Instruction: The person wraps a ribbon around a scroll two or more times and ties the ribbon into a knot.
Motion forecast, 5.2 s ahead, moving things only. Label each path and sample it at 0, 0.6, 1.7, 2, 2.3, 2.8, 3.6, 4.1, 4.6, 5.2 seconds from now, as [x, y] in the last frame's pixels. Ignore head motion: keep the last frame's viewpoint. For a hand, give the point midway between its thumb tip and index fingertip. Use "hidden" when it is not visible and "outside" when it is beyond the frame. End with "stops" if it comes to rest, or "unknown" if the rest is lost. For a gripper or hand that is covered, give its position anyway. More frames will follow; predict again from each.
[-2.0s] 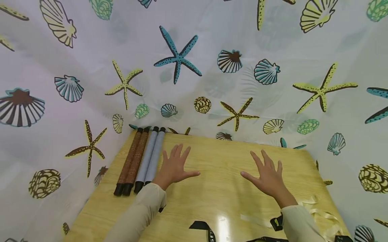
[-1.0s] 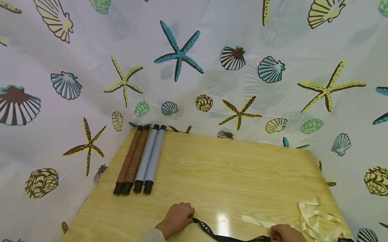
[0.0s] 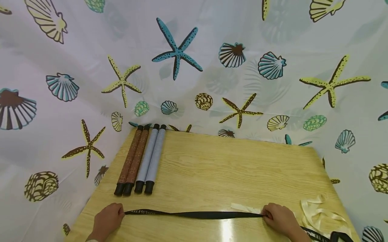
black ribbon with lettering: [203, 215] [201, 205] [196, 198] [196, 198] [196, 198] [196, 198] [196, 198] [196, 198] [211, 198] [212, 202]
light blue scroll: [152, 158] [152, 158] [152, 158] [152, 158] [152, 155] [160, 155] [198, 196] [200, 197] stops
left hand: [128, 212] [98, 203] [153, 166] [153, 168] [155, 172] [164, 168] [198, 214] [199, 216] [150, 202] [148, 169]
right hand: [260, 214] [266, 207] [276, 209] [294, 209] [285, 203] [284, 202] [286, 205] [289, 213] [289, 222] [290, 197]

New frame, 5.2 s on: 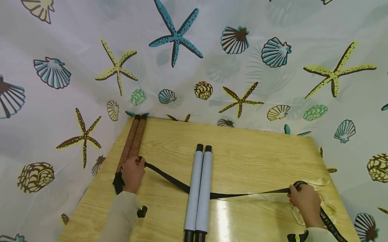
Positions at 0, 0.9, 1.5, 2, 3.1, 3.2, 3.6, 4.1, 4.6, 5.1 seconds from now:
black ribbon with lettering: [213, 196] [215, 184] [215, 181] [194, 142] [208, 142] [209, 139] [208, 138] [202, 137] [202, 133] [205, 139]
left hand: [147, 160] [129, 122] [169, 101] [202, 100] [209, 145] [209, 143] [206, 129] [194, 137] [171, 129] [155, 131]
right hand: [288, 187] [276, 148] [251, 103] [210, 121] [209, 111] [209, 111] [211, 114] [215, 111] [238, 112] [251, 125]

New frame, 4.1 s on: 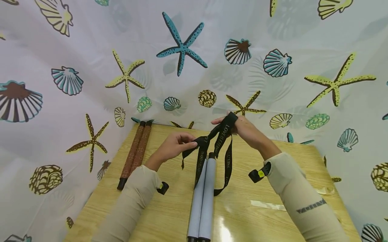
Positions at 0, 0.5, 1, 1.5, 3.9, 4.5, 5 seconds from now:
black ribbon with lettering: [206, 142] [207, 138] [209, 144] [208, 151] [203, 184] stops
left hand: [198, 142] [176, 134] [161, 136] [150, 137] [158, 167] [185, 183] [178, 173]
right hand: [219, 117] [241, 119] [254, 131] [267, 142] [262, 165] [222, 184] [227, 185]

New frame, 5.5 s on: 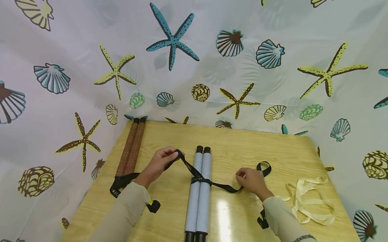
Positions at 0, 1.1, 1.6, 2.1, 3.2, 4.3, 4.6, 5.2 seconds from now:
black ribbon with lettering: [200, 179] [198, 176] [198, 171] [198, 171] [197, 172] [202, 179] [203, 179] [200, 179]
left hand: [181, 152] [190, 157] [198, 157] [193, 167] [170, 171] unknown
right hand: [237, 173] [201, 135] [200, 155] [204, 157] [210, 149] [203, 149] [202, 153] [206, 163]

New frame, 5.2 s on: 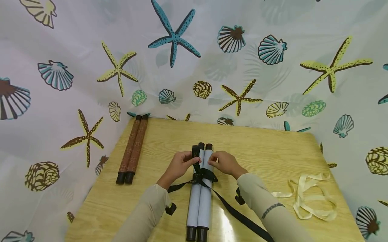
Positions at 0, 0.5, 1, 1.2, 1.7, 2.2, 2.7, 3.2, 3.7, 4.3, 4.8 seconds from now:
black ribbon with lettering: [201, 175] [197, 180] [198, 179] [202, 174] [203, 171] [204, 172] [202, 175] [202, 175] [203, 174] [203, 174] [236, 146]
light blue scroll: [201, 189] [201, 189] [201, 189] [201, 189] [201, 189] [201, 189] [201, 189] [201, 189] [201, 189] [201, 189] [234, 162]
left hand: [201, 157] [196, 155] [194, 155] [190, 153] [185, 154] [178, 157] [172, 161] [173, 160] [175, 163] [196, 205] [227, 177]
right hand: [208, 160] [204, 178] [207, 178] [209, 171] [222, 164] [233, 169] [245, 182] [249, 185] [230, 179] [207, 203] [238, 175]

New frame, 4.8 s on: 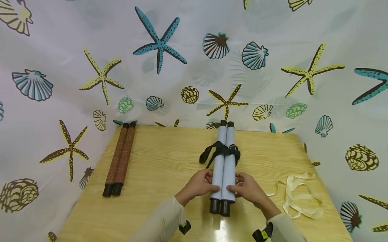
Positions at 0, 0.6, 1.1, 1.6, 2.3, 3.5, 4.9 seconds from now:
black ribbon with lettering: [225, 150] [266, 139] [268, 148] stops
light blue scroll: [224, 166] [265, 154] [266, 161] stops
cream satin ribbon: [296, 194] [296, 194] [296, 194] [288, 196] [252, 202] [192, 202] [204, 203]
brown patterned scroll: [121, 157] [121, 157] [121, 157] [121, 157] [121, 157] [121, 157] [139, 154]
left hand: [218, 181] [261, 164] [263, 177] [245, 198] [196, 194] [88, 195] [142, 167]
right hand: [228, 179] [269, 161] [271, 171] [281, 185] [280, 205] [274, 204] [303, 203]

